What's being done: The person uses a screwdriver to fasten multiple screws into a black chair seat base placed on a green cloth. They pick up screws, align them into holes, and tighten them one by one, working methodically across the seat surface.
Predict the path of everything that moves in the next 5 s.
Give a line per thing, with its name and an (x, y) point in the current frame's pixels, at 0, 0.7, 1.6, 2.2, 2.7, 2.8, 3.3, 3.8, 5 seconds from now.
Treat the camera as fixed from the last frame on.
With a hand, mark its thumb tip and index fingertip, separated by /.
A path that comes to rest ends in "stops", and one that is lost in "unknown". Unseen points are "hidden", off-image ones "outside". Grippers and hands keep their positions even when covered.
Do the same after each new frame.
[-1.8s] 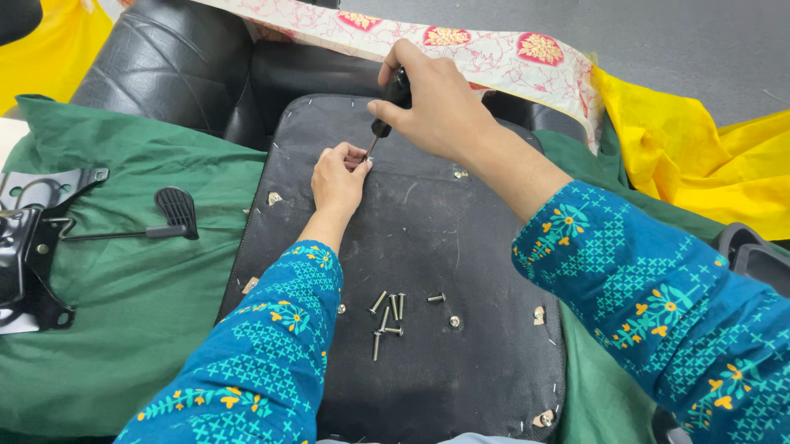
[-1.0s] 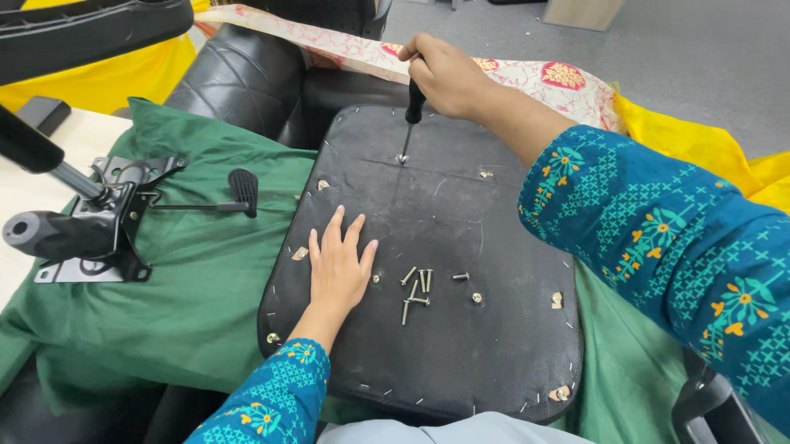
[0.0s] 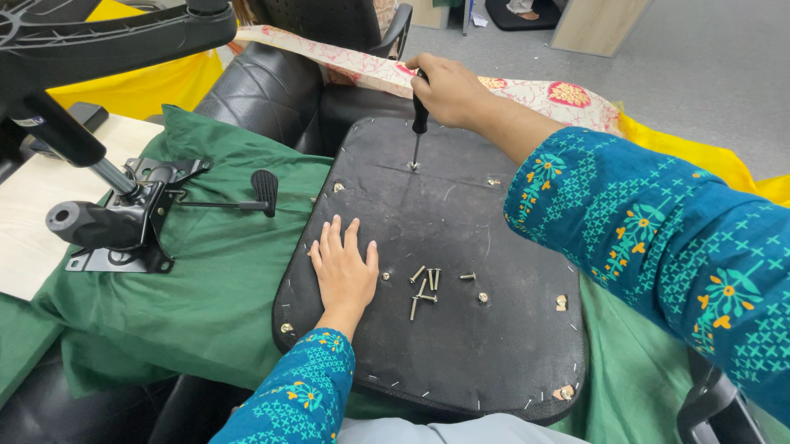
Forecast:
right hand: (414, 79)/(411, 67) (414, 77)/(418, 79) (415, 82)/(418, 77) (415, 85)/(427, 86) (424, 90)/(430, 89) (428, 90)/(432, 83) (424, 91)/(434, 82) (425, 87)/(430, 77) (431, 104)/(421, 86)

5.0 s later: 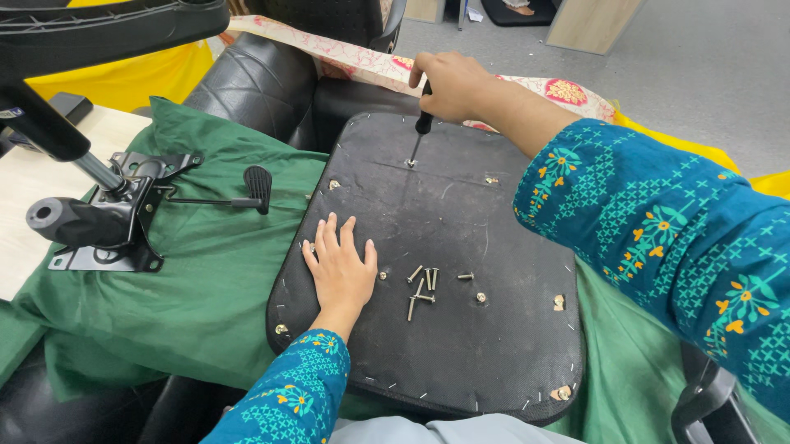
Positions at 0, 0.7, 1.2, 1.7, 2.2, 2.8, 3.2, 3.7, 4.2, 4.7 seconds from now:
black-handled screwdriver: (425, 118) (416, 120) (457, 146) (484, 220) (486, 212) (489, 213) (491, 213) (497, 236) (525, 249) (525, 263)
left hand: (369, 245)/(348, 219) (370, 244)/(350, 218) (387, 229)/(385, 198) (415, 185)/(408, 176) (415, 174)/(407, 178) (414, 173)/(408, 175) (422, 180)/(411, 170) (445, 229)/(417, 190) (430, 248)/(408, 214) (391, 286)/(362, 260)
right hand: (429, 101)/(419, 82) (405, 87)/(414, 87) (463, 137)/(477, 136) (496, 245)/(503, 226) (495, 238)/(502, 222) (495, 237)/(502, 221) (496, 237)/(504, 221) (500, 259)/(508, 240) (521, 276)/(522, 269) (521, 291)/(519, 285)

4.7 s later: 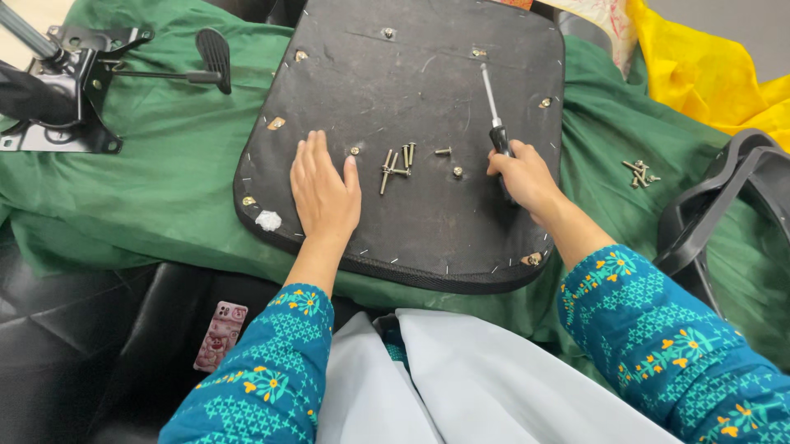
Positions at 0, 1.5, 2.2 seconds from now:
black-handled screwdriver: (499, 137) (455, 167) (527, 180)
bunch of long silver screws: (397, 163) hidden (433, 170)
left hand: (353, 160)/(321, 133) (438, 198)/(428, 159) (470, 207)/(467, 171)
right hand: (493, 166)/(492, 163) (440, 196)/(444, 187) (511, 204)/(539, 170)

